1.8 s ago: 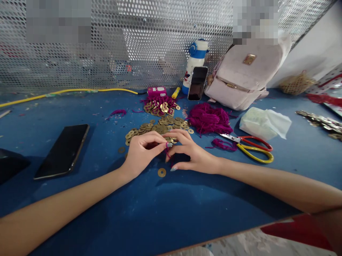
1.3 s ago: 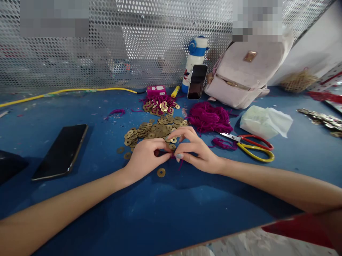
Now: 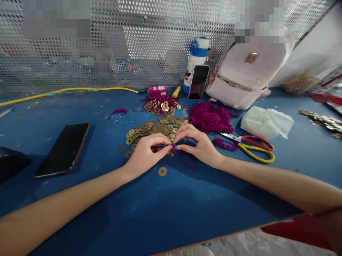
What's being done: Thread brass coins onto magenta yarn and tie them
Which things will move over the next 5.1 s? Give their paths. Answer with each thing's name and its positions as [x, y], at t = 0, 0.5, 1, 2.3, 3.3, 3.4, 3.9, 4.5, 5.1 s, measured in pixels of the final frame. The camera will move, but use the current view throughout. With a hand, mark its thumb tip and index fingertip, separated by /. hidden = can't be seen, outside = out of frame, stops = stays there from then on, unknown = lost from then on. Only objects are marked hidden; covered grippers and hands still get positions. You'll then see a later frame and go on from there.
left hand: [171, 146]/[173, 150] [173, 149]/[175, 153] [171, 146]/[176, 148] [171, 145]/[172, 144] [172, 145]/[174, 147] [171, 144]/[172, 146] [170, 142]/[171, 144] [178, 156]/[178, 161] [174, 148]/[176, 152]
right hand: [175, 146]/[174, 144] [174, 153]/[177, 150] [186, 135]/[193, 154] [172, 162]/[173, 162] [185, 127]/[181, 124] [191, 123]/[190, 115] [171, 164]/[169, 160] [179, 148]/[177, 151] [174, 171]/[175, 161]

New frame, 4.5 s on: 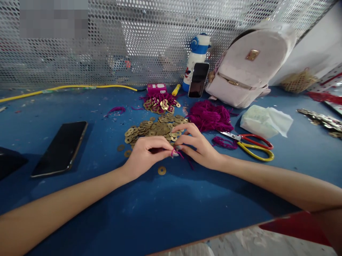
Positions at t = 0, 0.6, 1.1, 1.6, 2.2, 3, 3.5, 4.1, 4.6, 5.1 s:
magenta yarn strand with threaded brass coins: [174, 151] [175, 151] [179, 153] [169, 144] [169, 143] [173, 148] stops
left hand: [177, 155]/[177, 160] [173, 147]/[175, 150] [179, 161]/[182, 167] [166, 138]/[168, 141] [169, 137]/[169, 141] [171, 146]/[173, 151] [171, 144]/[175, 148] [172, 145]/[174, 151] [171, 144]/[174, 148] [172, 147]/[175, 150]
right hand: [179, 146]/[176, 150] [173, 170]/[175, 160] [181, 131]/[185, 144] [181, 144]/[175, 143] [173, 148]/[168, 145] [180, 142]/[180, 154] [184, 132]/[181, 141] [184, 134]/[180, 144] [187, 131]/[183, 143] [176, 143]/[175, 142]

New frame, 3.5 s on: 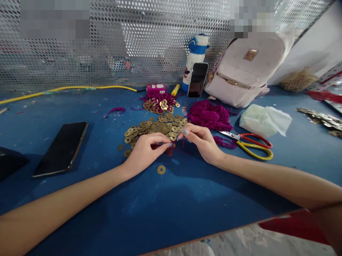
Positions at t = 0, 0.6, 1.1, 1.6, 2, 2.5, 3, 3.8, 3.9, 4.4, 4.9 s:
right hand: [183, 131]/[180, 141] [182, 134]/[179, 143] [186, 130]/[183, 142] [176, 143]/[175, 142] [175, 149]/[175, 144] [174, 154]/[178, 150] [184, 134]/[193, 143] [171, 153]/[173, 152] [171, 153]/[172, 149] [171, 156]/[169, 151] [170, 159]/[172, 159]

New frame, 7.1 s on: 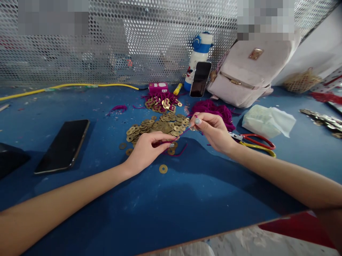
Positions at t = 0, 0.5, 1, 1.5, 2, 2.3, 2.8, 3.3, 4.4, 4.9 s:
left hand: [172, 144]/[177, 141] [172, 140]/[172, 143] [172, 140]/[173, 143] [171, 136]/[171, 138] [172, 144]/[173, 148] [177, 153]/[176, 157] [174, 148]/[175, 151] [176, 151]/[175, 154] [173, 142]/[172, 144] [171, 142]/[171, 144]
right hand: [194, 120]/[190, 128] [179, 143]/[177, 147] [170, 160]/[171, 160] [174, 147]/[173, 156] [180, 151]/[176, 152] [180, 144]/[176, 147] [175, 151]/[174, 157] [183, 136]/[186, 149] [176, 163]/[169, 159] [168, 162]/[163, 153]

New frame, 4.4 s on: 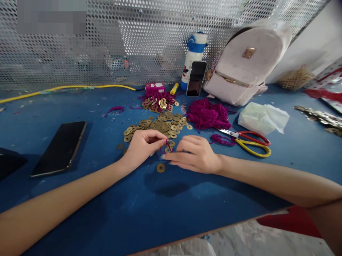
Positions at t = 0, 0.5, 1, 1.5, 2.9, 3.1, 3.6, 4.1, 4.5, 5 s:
left hand: [169, 142]/[168, 143] [168, 141]/[168, 143] [168, 148]/[172, 150] [169, 143]/[172, 143] [171, 145]/[174, 146] [171, 145]/[175, 145] [167, 140]/[172, 140] [170, 144]/[175, 144] [170, 143]/[173, 140] [173, 146]/[174, 144]
right hand: [173, 162]/[165, 158] [165, 161]/[160, 153] [175, 151]/[174, 160] [179, 130]/[177, 140] [172, 145]/[175, 143] [176, 149]/[179, 147] [173, 147]/[175, 147] [167, 160]/[170, 158] [168, 160]/[173, 161] [176, 139]/[171, 141]

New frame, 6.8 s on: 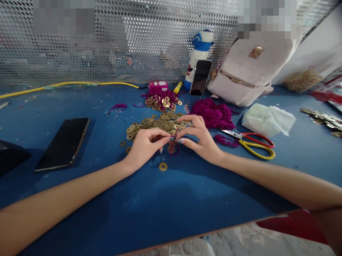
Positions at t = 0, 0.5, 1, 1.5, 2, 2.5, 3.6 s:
magenta yarn strand with threaded brass coins: [173, 144] [172, 143] [172, 142] [173, 143] [176, 147] [173, 147] [176, 151]
left hand: [171, 139]/[172, 141] [171, 139]/[172, 142] [171, 138]/[171, 141] [171, 138]/[172, 142] [178, 147]/[178, 152] [174, 141]/[175, 146] [176, 152]/[176, 157]
right hand: [177, 138]/[178, 141] [175, 147]/[175, 150] [174, 148]/[179, 151] [176, 143]/[176, 148] [178, 142]/[176, 146] [175, 147]/[175, 152] [180, 147]/[177, 150]

